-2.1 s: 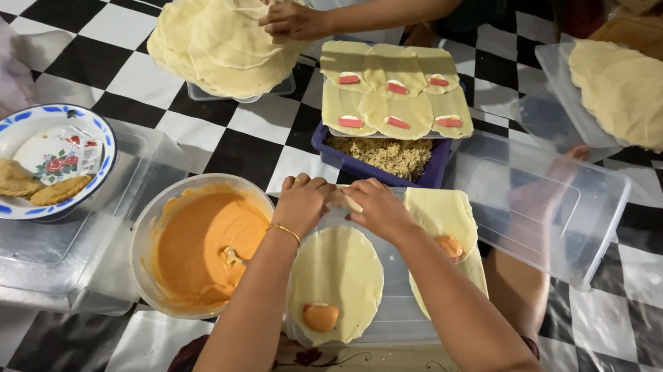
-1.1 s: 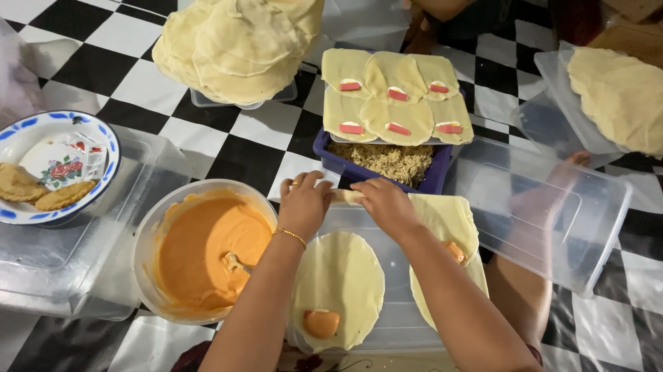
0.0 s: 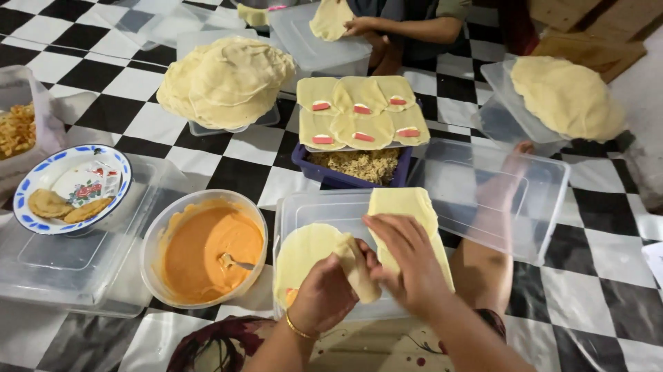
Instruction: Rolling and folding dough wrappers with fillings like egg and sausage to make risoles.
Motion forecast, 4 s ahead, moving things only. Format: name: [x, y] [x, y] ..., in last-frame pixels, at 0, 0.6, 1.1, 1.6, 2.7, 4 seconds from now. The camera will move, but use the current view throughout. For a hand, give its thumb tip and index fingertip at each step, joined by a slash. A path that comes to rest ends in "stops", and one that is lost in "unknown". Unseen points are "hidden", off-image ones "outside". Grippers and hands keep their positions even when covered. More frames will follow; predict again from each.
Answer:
rolled yellow risole: [356, 269] [393, 302] [475, 321] outside hidden hidden
risole wrapper with orange sauce filling: [307, 260] [307, 260] [307, 260] [307, 260] [307, 260] [310, 285]
left hand: [336, 255]/[365, 247] [359, 289]/[407, 275] [356, 335]/[395, 297] [520, 186]/[525, 159] [211, 298]/[208, 295] [281, 321]/[276, 317]
right hand: [370, 272]/[366, 219] [386, 341]/[396, 272] [489, 331]/[477, 312] outside outside [322, 303]/[326, 305]

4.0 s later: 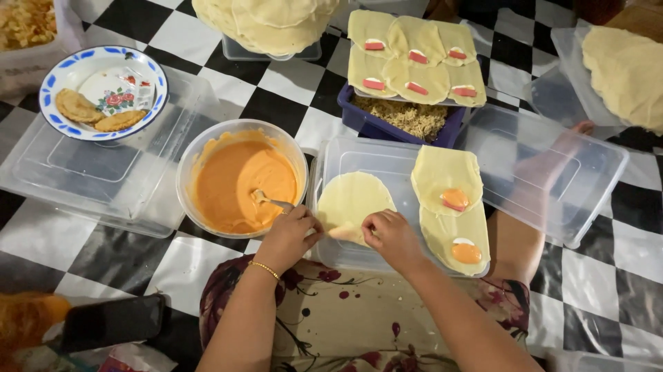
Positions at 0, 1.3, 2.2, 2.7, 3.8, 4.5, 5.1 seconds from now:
risole wrapper with orange sauce filling: [353, 210] [365, 208] [359, 202] [360, 199] [366, 186] [372, 176] [385, 166]
left hand: [321, 238]/[316, 234] [331, 231]/[342, 225] [337, 236]/[340, 215] [341, 231]/[341, 220] [352, 188]/[350, 180] [357, 172]/[356, 168] [368, 183]/[377, 164]
right hand: [364, 227]/[367, 229] [392, 248]/[392, 248] [359, 239]/[358, 236] [356, 233]/[357, 221] [377, 199]/[374, 193] [385, 185]/[385, 182] [391, 175]/[393, 157]

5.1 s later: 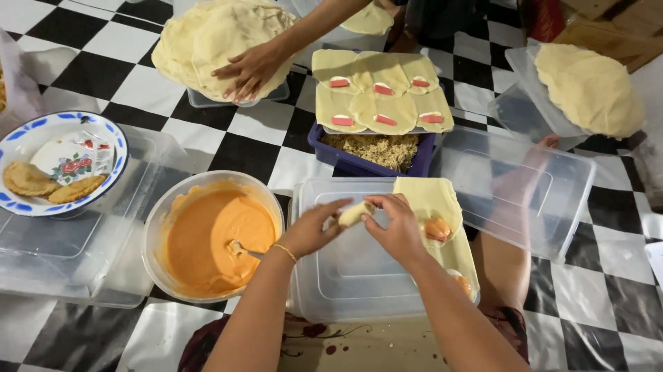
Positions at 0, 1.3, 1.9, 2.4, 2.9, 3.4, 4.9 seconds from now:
risole wrapper with orange sauce filling: [354, 214] [549, 368] outside outside outside hidden hidden
risole wrapper with sausage and sauce: [430, 210] [430, 210] [430, 210] [430, 210] [405, 227] stops
left hand: [341, 227]/[349, 206] [438, 361]/[447, 321] [323, 299]/[335, 278] [342, 308]/[354, 285] [379, 271]/[374, 262] [383, 258]/[378, 253] [395, 269]/[386, 255]
right hand: [363, 219]/[363, 201] [523, 370]/[521, 339] outside outside [448, 262]/[446, 257] [424, 252]/[427, 250] [424, 237]/[427, 240]

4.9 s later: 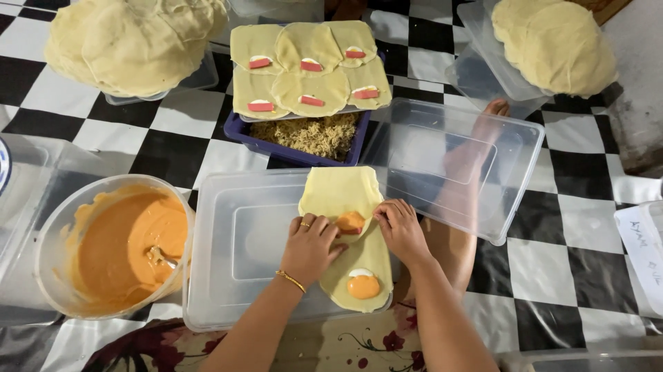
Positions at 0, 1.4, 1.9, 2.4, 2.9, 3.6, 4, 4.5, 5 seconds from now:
left hand: [346, 249]/[334, 236] [320, 225]/[316, 215] [316, 220]/[320, 216] [343, 227]/[346, 222] [333, 229]/[332, 210] [349, 233]/[338, 206] [349, 231]/[335, 204] [345, 233]/[338, 203] [358, 235]/[356, 204]
right hand: [374, 214]/[377, 216] [345, 218]/[336, 213] [381, 218]/[372, 198] [384, 211]/[384, 208] [357, 215]/[354, 215] [365, 171]/[365, 168] [369, 167]/[367, 162] [347, 221]/[352, 202] [364, 177]/[370, 180]

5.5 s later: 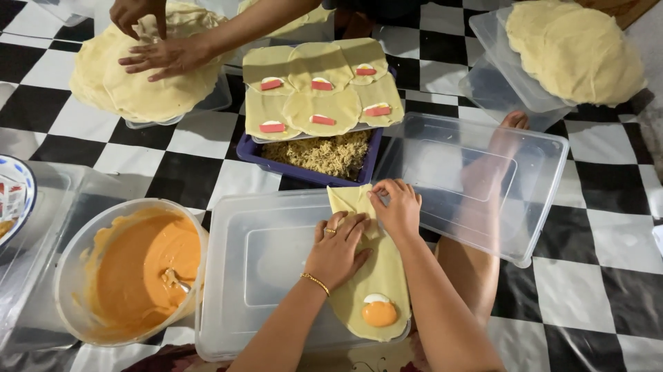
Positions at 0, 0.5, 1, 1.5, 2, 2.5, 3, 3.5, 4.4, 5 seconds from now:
risole wrapper with sausage and sauce: [353, 211] [353, 212] [352, 206] [352, 201] [355, 195] [357, 204] [357, 232] [349, 220] [353, 204] [372, 263]
left hand: [367, 254]/[366, 221] [355, 243]/[353, 222] [347, 223]/[339, 212] [344, 219]/[340, 206] [342, 199]/[342, 198] [343, 213]/[346, 202] [343, 242]/[345, 236] [338, 224]/[346, 219] [343, 207]/[345, 193] [359, 244]/[379, 238]
right hand: [372, 196]/[376, 194] [365, 239]/[365, 224] [366, 223]/[369, 212] [367, 218]/[361, 202] [368, 210]/[360, 191] [372, 218]/[363, 203] [369, 253]/[368, 236] [366, 227]/[358, 224] [369, 218]/[364, 197] [371, 311]/[376, 242]

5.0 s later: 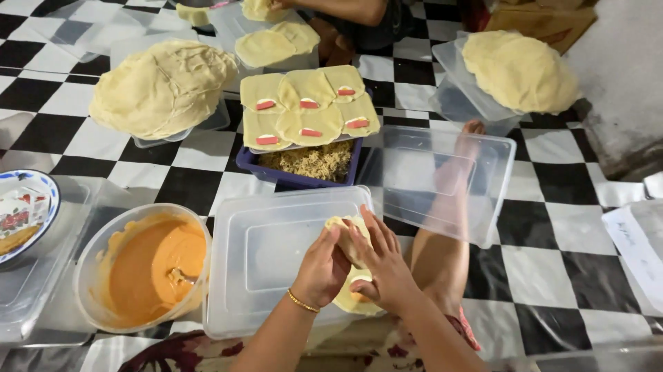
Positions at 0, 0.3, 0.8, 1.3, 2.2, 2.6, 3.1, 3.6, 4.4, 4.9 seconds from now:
risole wrapper with sausage and sauce: [348, 244] [357, 269] [369, 282] [470, 317] [525, 368] outside stops
risole wrapper with egg and sauce: [355, 279] [355, 279] [355, 279] [355, 279] [355, 279] [355, 279] [329, 271] [328, 266] [324, 262] [323, 261]
left hand: [337, 232]/[354, 226] [334, 244]/[360, 256] [328, 250]/[375, 258] [348, 307]/[355, 265] [297, 287]/[302, 270] [337, 323]/[332, 312] [332, 308]/[325, 306] [326, 300]/[320, 300] [320, 294]/[314, 294] [316, 286]/[311, 286]
right hand: [349, 285]/[351, 227] [354, 302]/[362, 239] [379, 338]/[373, 285] [483, 329]/[472, 307] outside/[534, 368] [455, 308]/[453, 299] [363, 317]/[368, 310] [367, 307]/[370, 303] [361, 286]/[359, 283] [340, 287]/[332, 282]

